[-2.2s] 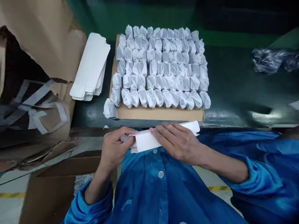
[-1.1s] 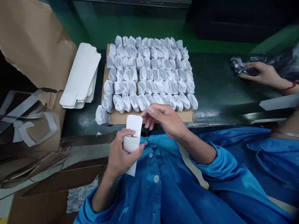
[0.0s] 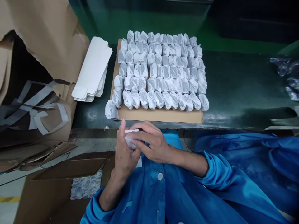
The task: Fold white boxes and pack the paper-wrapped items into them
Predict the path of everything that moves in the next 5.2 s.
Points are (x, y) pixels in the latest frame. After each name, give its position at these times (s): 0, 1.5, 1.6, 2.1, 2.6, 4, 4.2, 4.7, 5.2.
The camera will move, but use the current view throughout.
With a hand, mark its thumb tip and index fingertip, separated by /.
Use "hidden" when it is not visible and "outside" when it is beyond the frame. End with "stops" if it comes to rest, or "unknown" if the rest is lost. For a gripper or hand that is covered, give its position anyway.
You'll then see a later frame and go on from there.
white cardboard box: (132, 139) (123, 134) (122, 136) (131, 136) (132, 139) (136, 145) (134, 144) (172, 127) (250, 95)
paper-wrapped item: (111, 110) (137, 108) (135, 121) (142, 124) (142, 130) (144, 139) (147, 137) hidden hidden
left hand: (142, 139)/(122, 120) (120, 142)/(118, 129) (122, 140)/(119, 128) (132, 141)/(140, 129) (134, 144)/(145, 139) (137, 146)/(148, 145) (139, 145)/(146, 140) (182, 138)/(196, 127) (95, 76)/(96, 79)
right hand: (132, 140)/(126, 137) (134, 122)/(135, 100) (138, 129)/(132, 113) (141, 126)/(140, 122) (144, 129)/(143, 127) (148, 144)/(142, 139) (156, 152)/(142, 132) (195, 128)/(195, 135) (265, 66)/(263, 70)

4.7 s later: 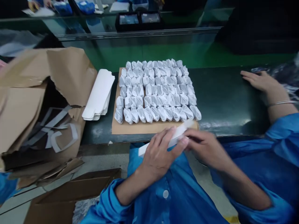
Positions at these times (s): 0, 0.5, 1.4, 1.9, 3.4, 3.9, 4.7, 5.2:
white cardboard box: (169, 138) (230, 106) (230, 106) (230, 106) hidden hidden hidden hidden
white cardboard box: (99, 93) (100, 89) (159, 150) (173, 149) (161, 137) (162, 141) (170, 151) (170, 144)
left hand: (175, 148)/(182, 138) (101, 100)/(102, 101) (143, 150)/(146, 145) (148, 143)/(151, 136) (162, 144)/(157, 119) (165, 144)/(159, 123) (167, 157)/(169, 140) (170, 150)/(167, 134)
right hand: (185, 138)/(186, 144) (233, 83)/(234, 86) (162, 160)/(158, 138) (181, 148)/(177, 138) (164, 134)/(159, 130) (162, 144)/(156, 132) (197, 113)/(197, 111) (200, 118)/(204, 111)

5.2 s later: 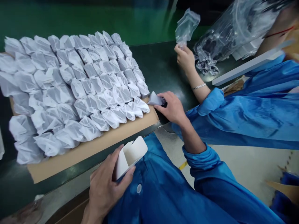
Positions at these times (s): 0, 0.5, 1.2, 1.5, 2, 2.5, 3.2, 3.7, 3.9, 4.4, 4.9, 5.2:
white cardboard box: (125, 162) (120, 158) (120, 157) (139, 131) (166, 94) stops
white cardboard box: outside outside outside outside outside outside (98, 155) (112, 155) (113, 155) (117, 157) (124, 122) (94, 157)
paper-wrapped item: (156, 100) (135, 142) hidden hidden hidden hidden hidden hidden hidden hidden hidden hidden
left hand: (131, 163)/(122, 146) (127, 157)/(116, 143) (130, 158)/(118, 143) (21, 142)/outside outside outside (68, 169)/(72, 163) (78, 172)/(87, 155) (80, 172)/(85, 160) (92, 170)/(95, 160) (44, 223)/outside (107, 155)/(74, 144)
right hand: (157, 106)/(158, 97) (146, 149)/(134, 141) (126, 163)/(106, 146) unknown

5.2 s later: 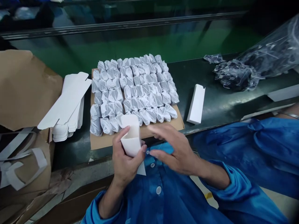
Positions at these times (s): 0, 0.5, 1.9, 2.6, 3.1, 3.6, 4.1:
white cardboard box: (132, 142) (139, 150) (136, 146) (141, 149) (138, 150) (137, 147) (199, 109)
paper-wrapped item: (171, 111) (171, 111) (171, 111) (177, 114) (164, 140) hidden hidden
left hand: (143, 142)/(126, 127) (146, 146)/(138, 138) (144, 154)/(136, 132) (143, 155)/(136, 136) (141, 152)/(138, 139) (140, 148)/(136, 137) (137, 145)/(132, 131)
right hand: (145, 160)/(140, 137) (143, 132)/(143, 131) (153, 164)/(144, 147) (180, 116)/(176, 108) (171, 146)/(163, 137) (149, 151)/(145, 144) (205, 87)/(205, 85)

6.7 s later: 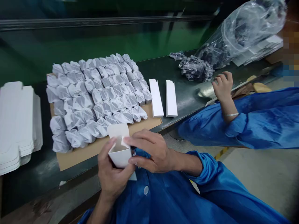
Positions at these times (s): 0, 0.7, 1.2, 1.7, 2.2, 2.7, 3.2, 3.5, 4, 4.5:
white cardboard box: (121, 151) (121, 156) (121, 159) (111, 159) (138, 141) (131, 149) (123, 155) (125, 156) (124, 156) (122, 157)
paper-wrapped item: (142, 113) (142, 113) (142, 113) (142, 113) (140, 111) (174, 98) (149, 139) (142, 139) (142, 141) (137, 140)
left hand: (129, 152)/(106, 135) (129, 152)/(120, 143) (128, 158)/(116, 137) (118, 161)/(109, 140) (145, 145)/(141, 135) (133, 153)/(129, 135) (128, 155)/(143, 145) (128, 158)/(145, 148) (131, 158)/(146, 151) (132, 155)/(145, 152)
right hand: (131, 165)/(126, 139) (121, 151)/(118, 142) (124, 160)/(116, 158) (125, 168)/(117, 159) (145, 114)/(136, 108) (176, 107)/(175, 93) (153, 142)/(144, 140) (145, 139)/(141, 136) (145, 144)/(141, 139) (135, 150)/(135, 136)

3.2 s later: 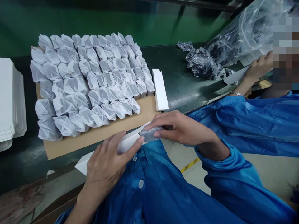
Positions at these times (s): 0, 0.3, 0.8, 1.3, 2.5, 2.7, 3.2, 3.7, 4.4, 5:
white cardboard box: (119, 147) (121, 148) (120, 148) (118, 149) (175, 87) (185, 91) (185, 91) (185, 91) (185, 91) hidden
white cardboard box: (6, 100) (6, 100) (6, 100) (6, 100) (6, 100) outside (45, 121) (120, 144) (125, 138) (112, 148)
paper-wrapped item: (149, 133) (141, 132) (141, 135) (137, 133) hidden hidden hidden hidden hidden hidden
left hand: (124, 148)/(142, 139) (124, 150)/(142, 141) (128, 151)/(144, 145) (129, 148)/(144, 147) (159, 107)/(161, 89) (22, 110)/outside unknown
right hand: (154, 137)/(143, 134) (145, 133)/(140, 129) (144, 138)/(140, 132) (134, 144)/(135, 129) (161, 72)/(157, 62) (124, 132)/(112, 130) (85, 150)/(75, 122) (135, 153)/(127, 133) (144, 135)/(136, 123) (119, 157)/(113, 140)

